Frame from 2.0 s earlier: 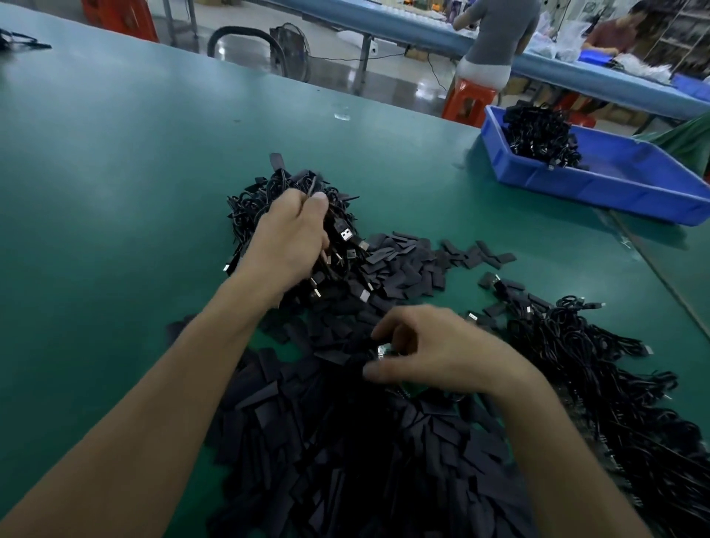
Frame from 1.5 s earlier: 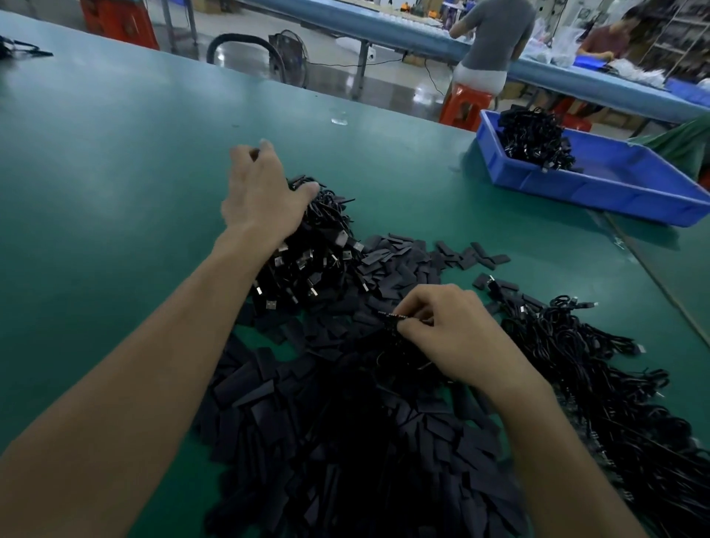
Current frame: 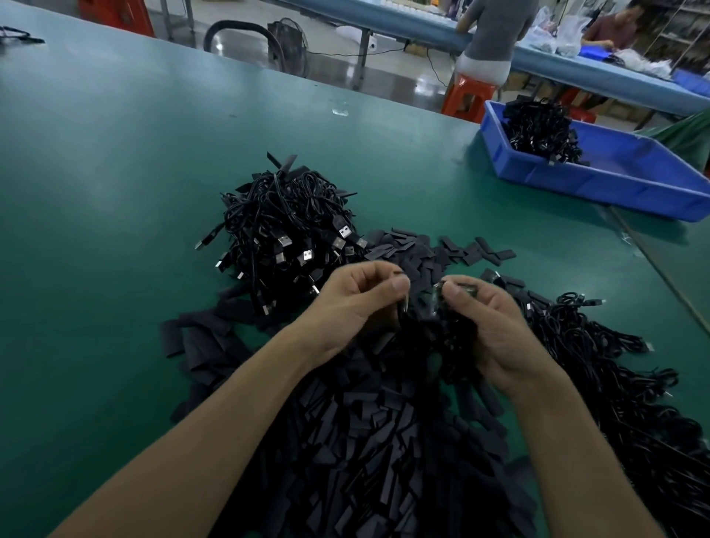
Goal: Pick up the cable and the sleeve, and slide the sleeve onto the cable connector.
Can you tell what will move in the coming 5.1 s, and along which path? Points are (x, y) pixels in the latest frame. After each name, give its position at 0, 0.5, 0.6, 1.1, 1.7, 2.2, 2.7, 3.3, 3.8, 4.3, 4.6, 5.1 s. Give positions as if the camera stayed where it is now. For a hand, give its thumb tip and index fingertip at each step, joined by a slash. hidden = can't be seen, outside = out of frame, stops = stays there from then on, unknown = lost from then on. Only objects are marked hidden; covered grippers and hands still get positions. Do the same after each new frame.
black USB cable: (401, 297) (350, 200) (348, 203) (368, 255) (377, 264) (383, 264) (383, 265) (382, 278) stops
black sleeve: hidden hidden hidden (406, 314) (420, 268) (425, 267) (422, 266) (415, 282) (419, 285) stops
bunch of cables joined by a green circuit board strip: (453, 322) (422, 373) stops
left hand: (407, 281)/(409, 289) (335, 184)/(363, 191) (339, 205)/(358, 182) (364, 256)/(374, 251) (371, 261)/(379, 253) (376, 264)/(383, 263) (377, 263)/(384, 264) (379, 277)/(390, 272) (385, 280)/(368, 289) (385, 277)/(378, 299) (380, 274)/(382, 295) (384, 276)/(387, 297)
right hand: (441, 285)/(433, 283) (393, 354)/(392, 350) (406, 287)/(398, 315) (406, 317)/(408, 308) (407, 277)/(411, 254) (416, 268)/(418, 253) (409, 271)/(415, 249) (401, 288)/(400, 265) (398, 287)/(398, 269) (399, 286)/(398, 269) stops

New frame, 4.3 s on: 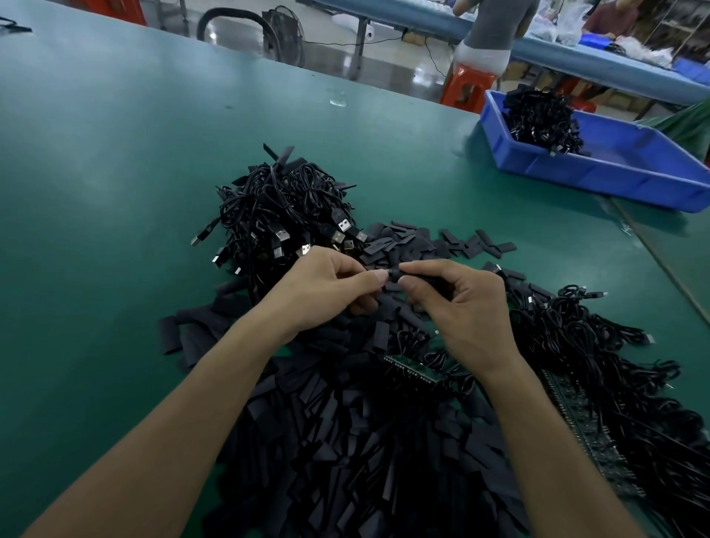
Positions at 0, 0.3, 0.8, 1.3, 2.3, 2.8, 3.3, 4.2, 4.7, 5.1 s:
black USB cable: (386, 275) (387, 271) (389, 275) (385, 279) (392, 274) (332, 212) (286, 169) (286, 190) (286, 190) hidden
black sleeve: (425, 281) (427, 277) (428, 280) (420, 281) (419, 250) (391, 194) (250, 126) (258, 146) stops
black USB cable: hidden hidden hidden hidden hidden hidden hidden (413, 303) (375, 254) (337, 201)
bunch of cables joined by a green circuit board strip: (425, 366) (425, 366) (425, 366) (425, 366) (425, 366) (425, 366) (418, 347) (445, 326) (492, 291) (425, 341)
left hand: (385, 271)/(379, 294) (380, 268)/(383, 290) (385, 270)/(388, 291) (387, 273)/(386, 294) (397, 265)/(405, 274) (347, 219)/(349, 185) (306, 201)/(289, 146) (436, 292)/(426, 300) (353, 214)/(365, 221) (323, 181)/(351, 176)
right hand: (401, 281)/(400, 263) (404, 275)/(403, 260) (405, 279)/(403, 264) (401, 280)/(400, 262) (420, 252)/(435, 233) (410, 272)/(421, 245) (399, 332)/(393, 319) (438, 288)/(430, 289) (525, 240)/(527, 254) (415, 291)/(431, 293)

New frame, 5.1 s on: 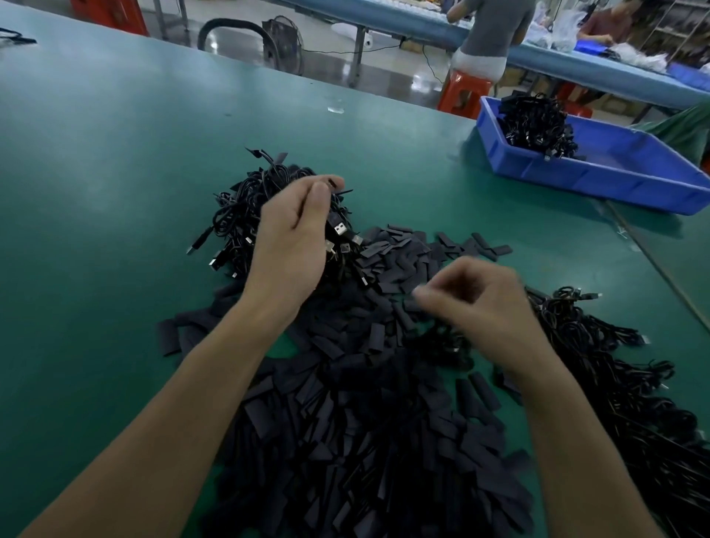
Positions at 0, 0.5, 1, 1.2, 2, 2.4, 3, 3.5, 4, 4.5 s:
black USB cable: (332, 205) (368, 246) (371, 254) (369, 249) (379, 269) (381, 273) (379, 274) (374, 287) (374, 272) (373, 272)
black sleeve: hidden hidden (409, 303) (413, 315) (427, 267) (431, 276) (425, 277) (418, 288) (431, 282) (427, 283)
left hand: (317, 186)/(345, 180) (363, 245)/(371, 241) (370, 253)/(370, 253) (367, 248)/(369, 248) (377, 256)/(381, 278) (378, 262)/(384, 281) (374, 261)/(378, 286) (388, 271)/(389, 296) (389, 274)/(384, 274) (386, 272)/(378, 277)
right hand: (408, 292)/(424, 294) (409, 315)/(412, 291) (416, 307)/(413, 294) (410, 321)/(410, 310) (405, 274)/(412, 248) (408, 273)/(412, 255) (399, 280)/(406, 256) (390, 297)/(387, 270) (406, 283)/(407, 265) (405, 283)/(405, 268)

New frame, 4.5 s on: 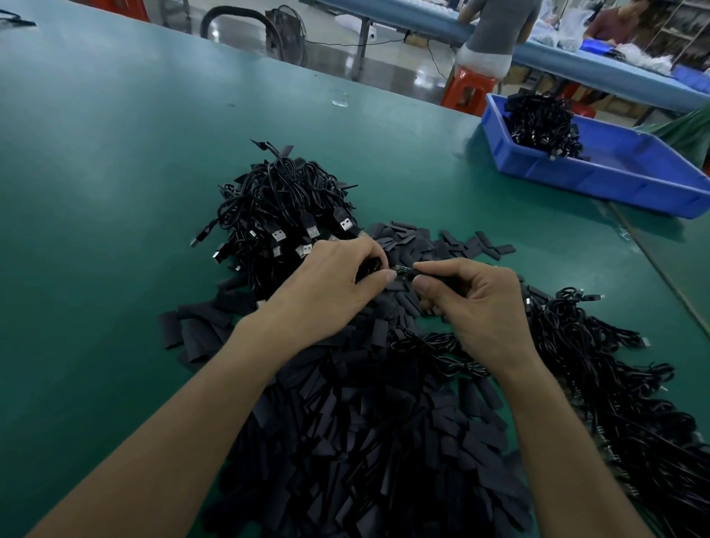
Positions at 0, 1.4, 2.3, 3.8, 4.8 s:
black USB cable: (380, 268) (383, 276) (406, 272) (289, 180) (289, 180)
black sleeve: (435, 281) (421, 259) (460, 239) hidden hidden
black USB cable: hidden hidden hidden (413, 296) (349, 192)
bunch of cables joined by a green circuit board strip: (430, 353) (430, 353) (430, 353) (438, 319) (411, 361)
left hand: (393, 269)/(385, 273) (397, 272)/(391, 288) (421, 296)/(408, 268) (432, 292)/(418, 292) (340, 203)/(351, 163)
right hand: (412, 281)/(413, 265) (409, 263)/(435, 241) (450, 240)/(475, 226) (430, 285)/(424, 280) (396, 323)/(398, 336)

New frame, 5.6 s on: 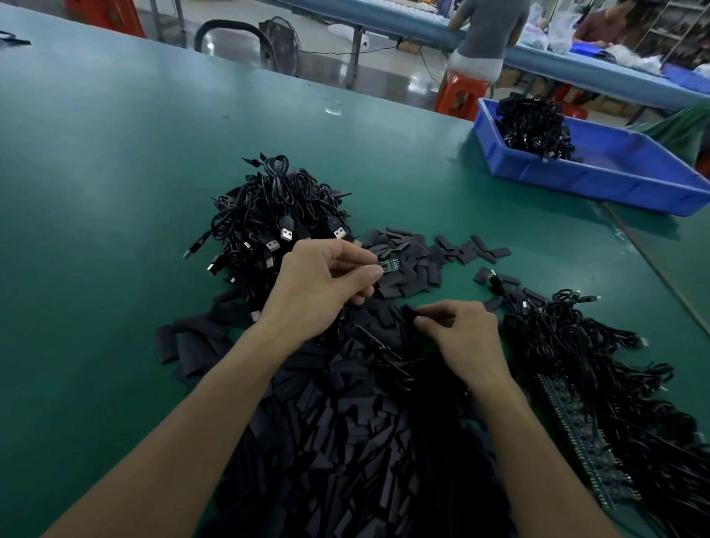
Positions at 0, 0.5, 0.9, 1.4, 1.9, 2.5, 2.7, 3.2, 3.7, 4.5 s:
black USB cable: (379, 267) (384, 277) (384, 276) (386, 275) (389, 277) (386, 293) (387, 293) (386, 284) (385, 285) (386, 290)
black sleeve: (410, 314) (431, 288) (433, 278) (434, 277) (433, 283) (427, 292) stops
left hand: (377, 271)/(376, 266) (382, 280)/(379, 273) (384, 279)/(380, 272) (384, 275)/(380, 276) (387, 276)/(385, 280) (383, 286)/(387, 284) (386, 286)/(390, 282) (385, 292)/(383, 284) (383, 287)/(382, 293) (390, 294)/(385, 300)
right hand: (418, 317)/(417, 309) (439, 290)/(437, 288) (412, 283)/(418, 261) (422, 275)/(425, 261) (410, 278)/(419, 263) (412, 299)/(406, 278) (411, 301)/(405, 282) (404, 288)/(405, 275) (407, 292)/(407, 269) (400, 293)/(402, 272)

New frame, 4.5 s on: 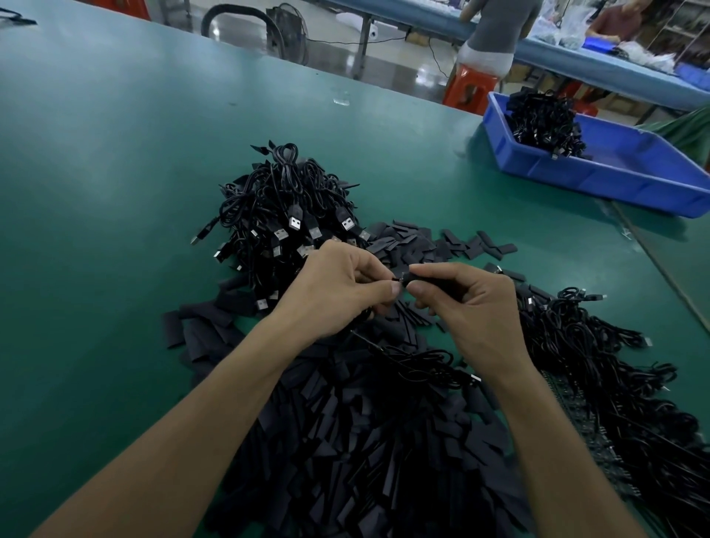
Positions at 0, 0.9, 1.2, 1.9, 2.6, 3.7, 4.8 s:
black USB cable: (393, 282) (392, 275) (391, 271) (390, 268) (386, 262) (396, 275) (404, 276)
black sleeve: (430, 284) (423, 261) (414, 252) (414, 251) (418, 254) (436, 278) (431, 245)
left hand: (396, 286)/(391, 292) (400, 272)/(399, 288) (397, 267)/(396, 281) (397, 265)/(402, 274) (390, 265)/(396, 271) (397, 272)/(400, 275) (409, 271)/(414, 277)
right hand: (407, 284)/(410, 263) (420, 263)/(444, 241) (407, 261)/(439, 232) (414, 256)/(438, 233) (399, 265)/(410, 228) (414, 280)/(411, 260) (414, 251)/(446, 222)

